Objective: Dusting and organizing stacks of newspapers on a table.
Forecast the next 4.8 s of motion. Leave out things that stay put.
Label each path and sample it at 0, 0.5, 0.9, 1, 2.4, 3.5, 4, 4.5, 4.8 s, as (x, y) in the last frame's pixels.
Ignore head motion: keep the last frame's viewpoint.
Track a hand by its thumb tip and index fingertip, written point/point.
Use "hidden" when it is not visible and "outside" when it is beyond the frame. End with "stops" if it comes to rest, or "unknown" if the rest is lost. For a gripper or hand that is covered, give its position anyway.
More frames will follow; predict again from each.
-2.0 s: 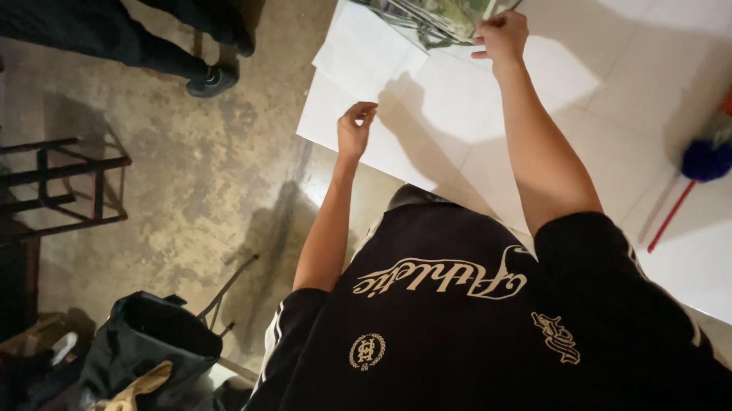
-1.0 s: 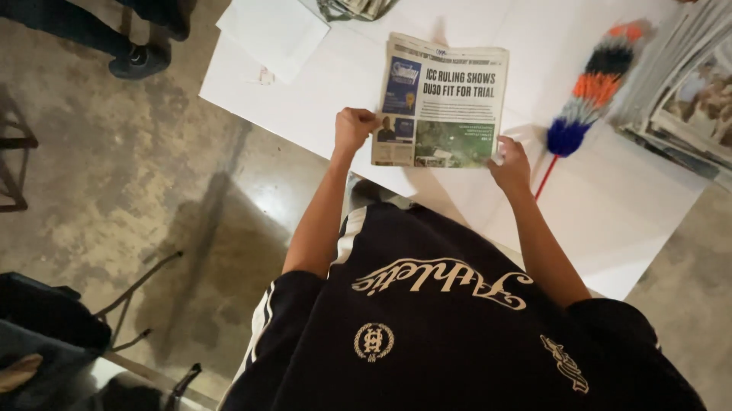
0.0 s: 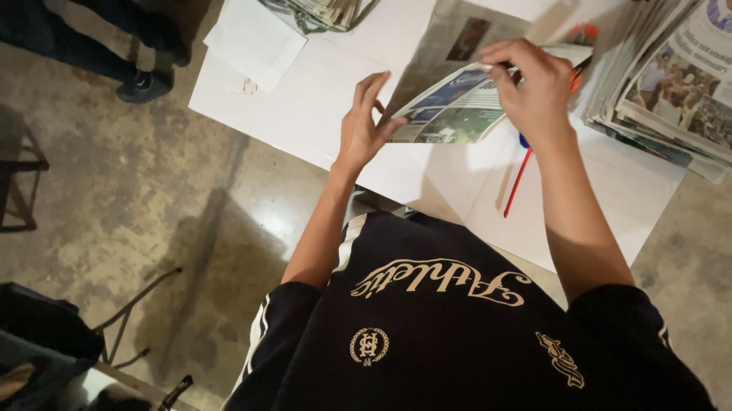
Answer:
newspaper with ICC ruling headline: (467, 86) (546, 86) (530, 84) (502, 89) (464, 82) (445, 79) (450, 87) stops
multicolored feather duster with red handle: (524, 146) (524, 146) (524, 146) (524, 146) (524, 146) (524, 146) (567, 117) (432, 136) (491, 95)
left hand: (405, 123)/(385, 70) (444, 136)/(436, 110) (441, 116)/(438, 113) (425, 108)/(425, 106) (406, 135)/(407, 99) (405, 129)/(399, 93) (404, 134)/(404, 93) (377, 171)/(379, 152) (365, 172)/(368, 155)
right hand: (493, 65)/(494, 61) (624, 23)/(622, 29) unknown

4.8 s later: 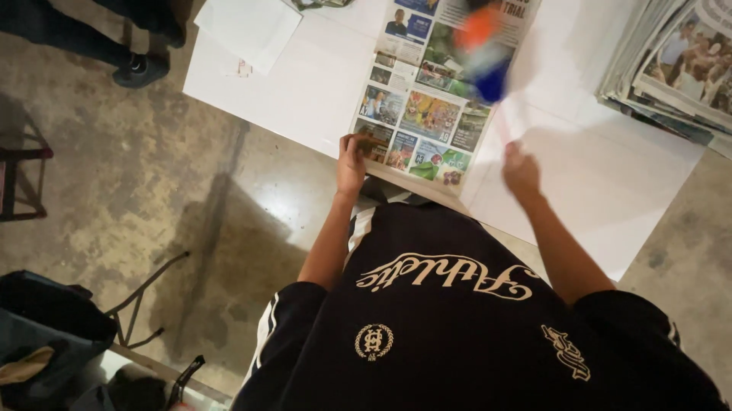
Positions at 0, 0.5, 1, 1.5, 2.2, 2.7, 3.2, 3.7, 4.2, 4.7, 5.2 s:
newspaper with ICC ruling headline: (435, 69) (435, 69) (435, 69) (435, 69) (435, 69) (435, 69) (435, 69) (489, 76) (415, 73) (410, 67) (429, 72)
multicolored feather duster with red handle: (487, 69) (506, 30) (460, 46) (450, 112) (432, 51) (563, 47) (590, 112) (616, 110) (504, 109) (498, 64) (491, 42)
left hand: (360, 154)/(363, 136) (358, 154)/(349, 132) (360, 155)/(359, 131) (350, 146)/(353, 132) (377, 142)/(387, 128) (430, 159)/(430, 139) (444, 159)/(448, 150) (444, 155)/(445, 144) (316, 125)/(313, 117) (296, 134)/(296, 129) (309, 136)/(313, 141)
right hand: (506, 154)/(508, 150) (506, 115)/(505, 120) (497, 129)/(498, 130) (500, 180)/(502, 177) (485, 120)/(482, 117) (550, 117)/(545, 126) (560, 187)/(547, 200) (562, 184)/(547, 200) (520, 182)/(516, 191) (520, 143)/(523, 146) (518, 112)/(523, 101)

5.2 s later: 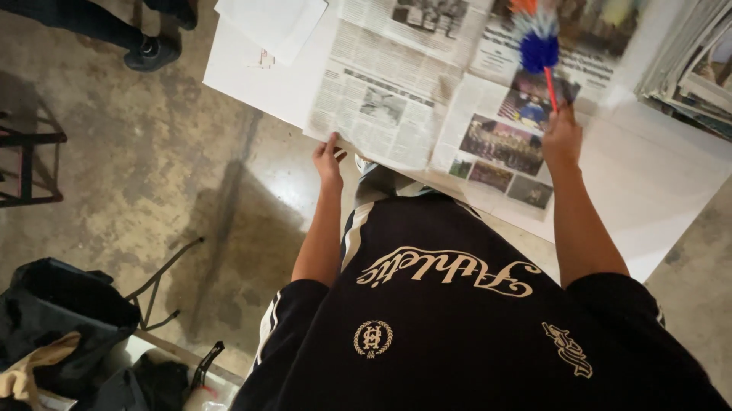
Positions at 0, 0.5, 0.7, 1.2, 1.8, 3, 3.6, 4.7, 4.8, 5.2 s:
newspaper with ICC ruling headline: (463, 71) (467, 86) (468, 82) (469, 77) (470, 80) (464, 73) (464, 73) (462, 72) (464, 72) (480, 81)
multicolored feather duster with red handle: (536, 41) (432, 120) (477, 50) (441, 41) (434, 70) (481, 169) (618, 151) (636, 155) (630, 154) (550, 135)
left hand: (332, 135)/(336, 140) (334, 140)/(339, 144) (336, 139)/(341, 144) (333, 138)/(341, 144) (331, 138)/(341, 142) (399, 128)/(395, 125) (492, 182)/(497, 172) (485, 157)/(487, 147) (467, 139)/(470, 127) (364, 136)/(374, 121)
right hand: (553, 112)/(559, 99) (519, 133)/(519, 125) (533, 107)/(533, 104) (507, 92)/(504, 91) (496, 126)/(495, 127) (544, 222)/(545, 213) (587, 215)/(574, 237) (592, 215)/(571, 235) (589, 215)/(571, 236) (557, 204)/(555, 224)

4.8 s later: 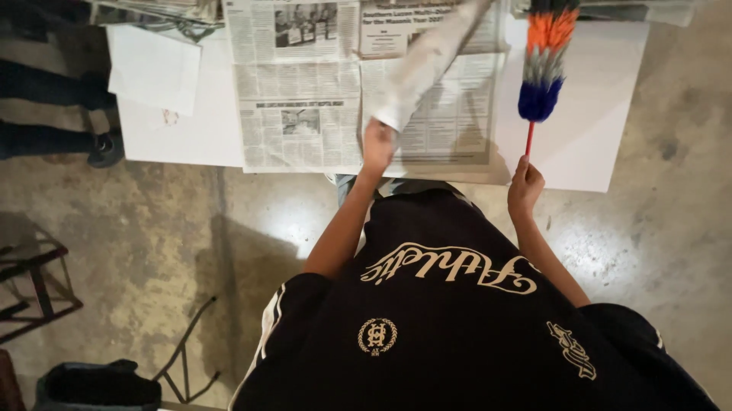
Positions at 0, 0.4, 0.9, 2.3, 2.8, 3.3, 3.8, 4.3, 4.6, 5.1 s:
newspaper with ICC ruling headline: (361, 62) (381, 64) (371, 68) (374, 71) (367, 70) (367, 70) (367, 70) (367, 70) (366, 61) (370, 61)
multicolored feather duster with red handle: (541, 82) (463, 90) (432, 84) (336, 45) outside (504, 61) (537, 112) (546, 68) (541, 67) (577, 67)
left hand: (388, 122)/(388, 110) (294, 153)/(302, 135) (263, 165)/(265, 165) (260, 170)/(262, 169) (256, 170)/(245, 168) (318, 140)/(316, 139) (341, 137)/(340, 134) (454, 180)/(458, 163) (448, 167)/(452, 161) (446, 146)/(437, 145)
right hand: (525, 153)/(519, 179) (493, 154)/(501, 173) (478, 139)/(483, 145) (406, 84)/(416, 96) (438, 54)/(440, 65) (498, 148)/(499, 149) (551, 180)/(550, 198) (520, 142)/(518, 161) (512, 147)/(509, 157) (526, 145)/(520, 160)

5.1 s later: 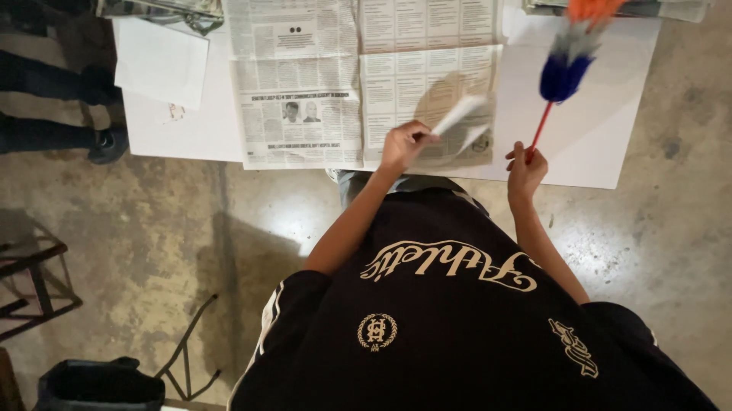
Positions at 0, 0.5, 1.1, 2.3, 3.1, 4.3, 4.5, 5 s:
newspaper with ICC ruling headline: (361, 55) (370, 63) (358, 67) (362, 67) (359, 71) (356, 59) stops
multicolored feather duster with red handle: (568, 63) (520, 45) (432, 55) (355, 3) (338, 34) (525, 93) (530, 97) (521, 78)
left hand: (437, 141)/(429, 140) (334, 112)/(336, 112) (273, 162)/(274, 169) (278, 164)/(282, 170) (277, 169)/(281, 172) (270, 161)/(262, 164) (329, 143)/(322, 136) (436, 171)/(442, 159)
right hand: (517, 141)/(512, 156) (494, 128)/(491, 147) (460, 123)/(463, 129) (403, 58)/(409, 62) (406, 63)/(413, 65) (542, 163)/(540, 172) (529, 162)/(525, 179) (522, 149)/(517, 170)

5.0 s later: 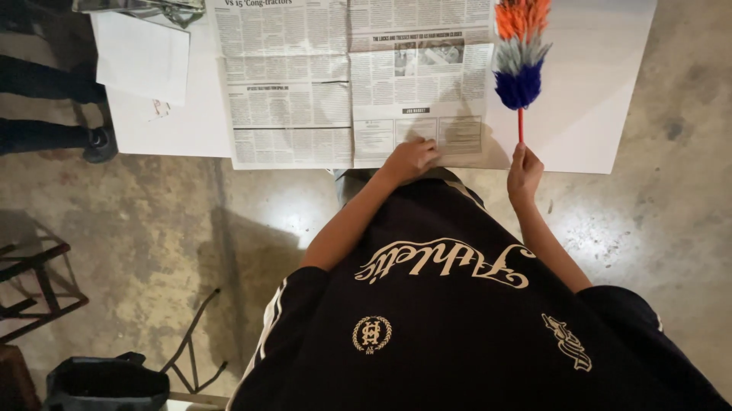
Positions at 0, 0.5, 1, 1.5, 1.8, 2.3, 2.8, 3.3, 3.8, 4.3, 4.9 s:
newspaper with ICC ruling headline: (351, 54) (354, 59) (372, 67) (354, 73) (353, 73) (358, 72) (362, 67) (356, 73) (347, 69) (337, 60) (337, 60)
multicolored feather duster with red handle: (519, 69) (539, 63) (524, 59) (409, 93) (410, 59) (384, 22) outside outside (488, 4) (520, 83) (516, 75)
left hand: (434, 165)/(440, 154) (435, 161)/(429, 153) (330, 116)/(325, 117) (263, 164)/(268, 174) (260, 166)/(265, 172) (266, 167)/(269, 170) (271, 166)/(277, 170) (267, 170)/(275, 170) (264, 166)/(273, 166) (248, 161)/(239, 167) (414, 171)/(416, 162)
right hand: (522, 141)/(517, 162) (529, 138)/(519, 161) (521, 133)/(513, 154) (469, 140)/(472, 139) (458, 128)/(456, 128) (427, 91)/(432, 94) (427, 49)/(428, 51) (426, 51)/(429, 54) (492, 94)/(492, 93) (531, 161)/(535, 172) (538, 150)/(537, 165)

